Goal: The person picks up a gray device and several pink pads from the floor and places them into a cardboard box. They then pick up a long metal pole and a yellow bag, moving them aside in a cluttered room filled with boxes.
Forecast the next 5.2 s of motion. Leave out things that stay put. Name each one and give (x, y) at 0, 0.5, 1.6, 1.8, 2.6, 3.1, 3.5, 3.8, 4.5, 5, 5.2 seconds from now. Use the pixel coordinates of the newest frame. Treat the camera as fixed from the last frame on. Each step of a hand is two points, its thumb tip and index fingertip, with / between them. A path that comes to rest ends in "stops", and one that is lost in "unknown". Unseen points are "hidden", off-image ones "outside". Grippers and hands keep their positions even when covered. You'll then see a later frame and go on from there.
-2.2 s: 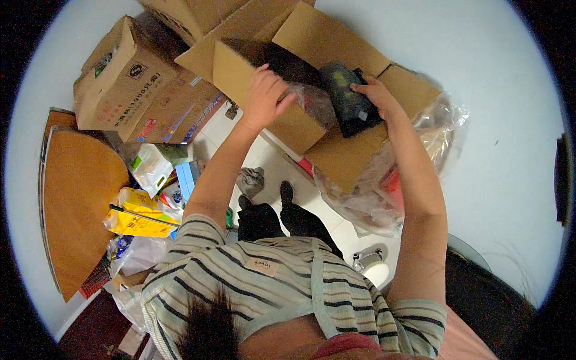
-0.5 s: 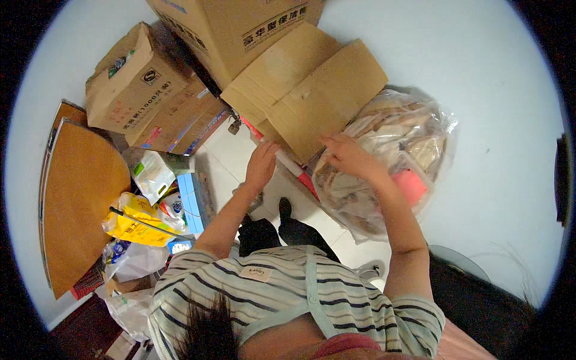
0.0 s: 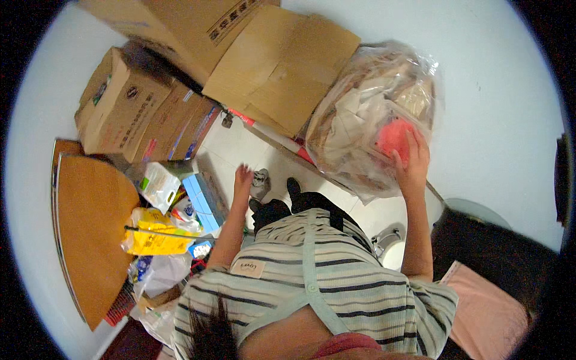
gray long-handled dustpan: hidden hidden (241, 252) (242, 249) (244, 253) (241, 254) (240, 252) (233, 255) (234, 242) stops
left hand: (251, 173)/(242, 164) (266, 120)/(259, 113) (244, 271)/(237, 267) (233, 269)/(233, 266) (241, 287)/(239, 284) (236, 282)/(232, 279) (238, 273)/(231, 269) (236, 272)/(225, 266) (224, 217)/(219, 215) (200, 210)/(192, 213) (202, 208)/(196, 210)
right hand: (398, 152)/(409, 131) (393, 155)/(405, 135) (263, 230)/(253, 227) (271, 224)/(267, 220) (244, 240)/(238, 233) (266, 203)/(257, 198) (229, 212)/(226, 208) (218, 203)/(220, 198) (238, 133)/(239, 128) (225, 134)/(226, 131) (253, 168)/(251, 165)

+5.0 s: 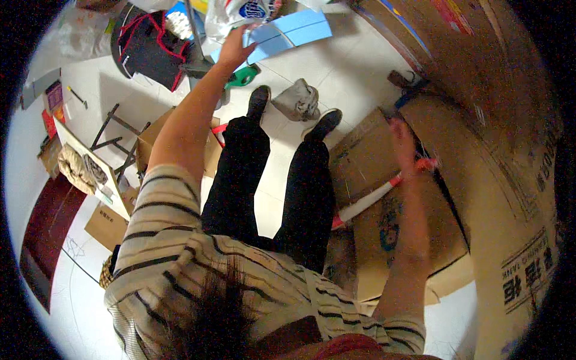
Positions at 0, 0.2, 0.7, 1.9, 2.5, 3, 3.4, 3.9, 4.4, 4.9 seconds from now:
light blue box with string handle: (281, 36) (281, 36) (289, 37) (366, 62) (377, 47) stops
left hand: (256, 43)/(248, 25) (260, 35)/(255, 20) (279, 16)/(283, 9) (375, 63)/(374, 54) (401, 48)/(398, 41) (410, 64)/(411, 59) (387, 64)/(397, 54) (287, 19)/(278, 12) outside (259, 155)/(259, 146)
right hand: (392, 129)/(395, 123) (332, 172)/(336, 162) (316, 190)/(319, 183) (314, 187)/(317, 182) (315, 189)/(318, 184) (315, 190)/(319, 185) (314, 190)/(316, 184) (314, 188)/(317, 182) stops

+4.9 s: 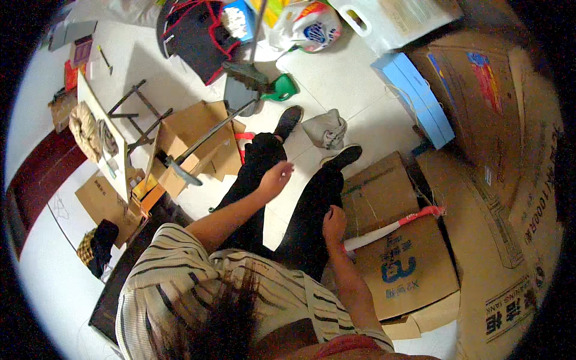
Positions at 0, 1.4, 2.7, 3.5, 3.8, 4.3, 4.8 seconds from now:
gray rag: (326, 130) (326, 130) (326, 130) (326, 130) (326, 130) (369, 130) (339, 104)
gray long-handled dustpan: (239, 103) (218, 109) (231, 107) (238, 105) (251, 103) (260, 104) (257, 100)
left hand: (289, 173)/(290, 165) (154, 150)/(149, 143) (188, 141)/(188, 138) (181, 147)/(169, 134) (168, 154)/(159, 138) (173, 156)/(165, 136) (161, 143)/(146, 128)
right hand: (330, 211)/(333, 207) (331, 184)/(334, 178) (389, 308)/(410, 316) (327, 182)/(344, 168) (318, 148)/(329, 130) (369, 141)/(373, 135) (337, 113)/(340, 107)

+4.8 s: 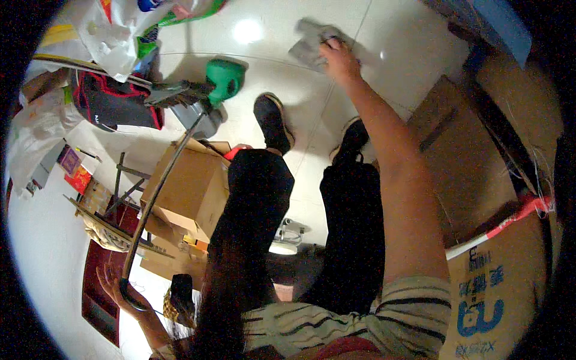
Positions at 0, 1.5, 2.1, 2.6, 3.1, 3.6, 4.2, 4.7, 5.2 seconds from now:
light blue box with string handle: (491, 22) (491, 22) outside (456, 0) (388, 106) (366, 122) (360, 119) stops
gray rag: (320, 45) outside (259, 57) stops
broom with long metal pole: (99, 70) (99, 70) (99, 70) (99, 70) (99, 70) (99, 70) (99, 70) (73, 37) (104, 142)
left hand: (114, 280)/(98, 269) (107, 281)/(93, 268) (103, 273)/(91, 257) (114, 260)/(98, 249) (121, 252)/(107, 244) (135, 258)/(122, 248) (117, 268)/(100, 257) (40, 233)/(26, 223) (31, 238)/(32, 230)
right hand: (327, 59)/(325, 48) (317, 17)/(311, 10) outside (490, 50)/(496, 41) (411, 134)/(415, 116) (410, 188)/(418, 165) unknown

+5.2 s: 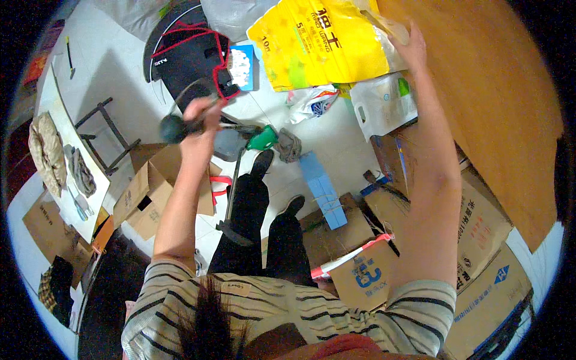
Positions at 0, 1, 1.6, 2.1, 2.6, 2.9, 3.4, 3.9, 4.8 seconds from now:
broom with long metal pole: (205, 110) (193, 171) (191, 165) (203, 153) (217, 141) (233, 132) (233, 141) (234, 143) (237, 139)
yellow bag of paper rolls: (322, 45) (274, 49) (232, 67) (274, 262) (377, 280) (397, 241) (388, 188) (382, 192) (393, 180)
left hand: (215, 106)/(216, 105) (172, 181)/(175, 176) (161, 180)/(167, 175) (162, 172)/(162, 167) (203, 146)/(204, 145) (249, 136)/(247, 133) (243, 148)/(242, 143) (245, 151)/(245, 147) (242, 154)/(241, 150)
right hand: (390, 31)/(401, 20) (285, 44)/(282, 44) (252, 71)/(238, 63) outside/(363, 356) (421, 332)/(421, 329) (425, 290)/(425, 284) (422, 206)/(419, 200) (424, 209)/(422, 205) (403, 202)/(410, 193)

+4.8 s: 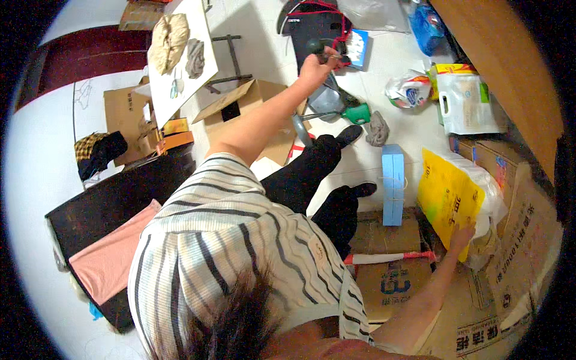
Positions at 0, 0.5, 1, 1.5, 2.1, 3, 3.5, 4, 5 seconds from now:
broom with long metal pole: (333, 76) (332, 78) (327, 79) (324, 76) (320, 89) (302, 96) (317, 111) (313, 101) (342, 134)
yellow bag of paper rolls: (457, 200) (453, 204) (451, 203) (445, 202) (448, 203) (448, 205) (424, 178) stops
left hand: (334, 58)/(334, 58) (326, 58)/(327, 57) (318, 57)/(321, 59) (327, 69)/(328, 70) (321, 87)/(323, 81) (328, 94)/(323, 82) (352, 117)/(349, 106) (348, 112)/(347, 85) (315, 123)/(310, 116)
right hand: (459, 223)/(469, 214) (451, 218)/(466, 212) (441, 222)/(451, 215) (432, 214)/(443, 211) (441, 215)/(445, 216) (413, 205)/(412, 200) (363, 98)/(357, 94) (350, 89)/(343, 94) (355, 168)/(370, 159)

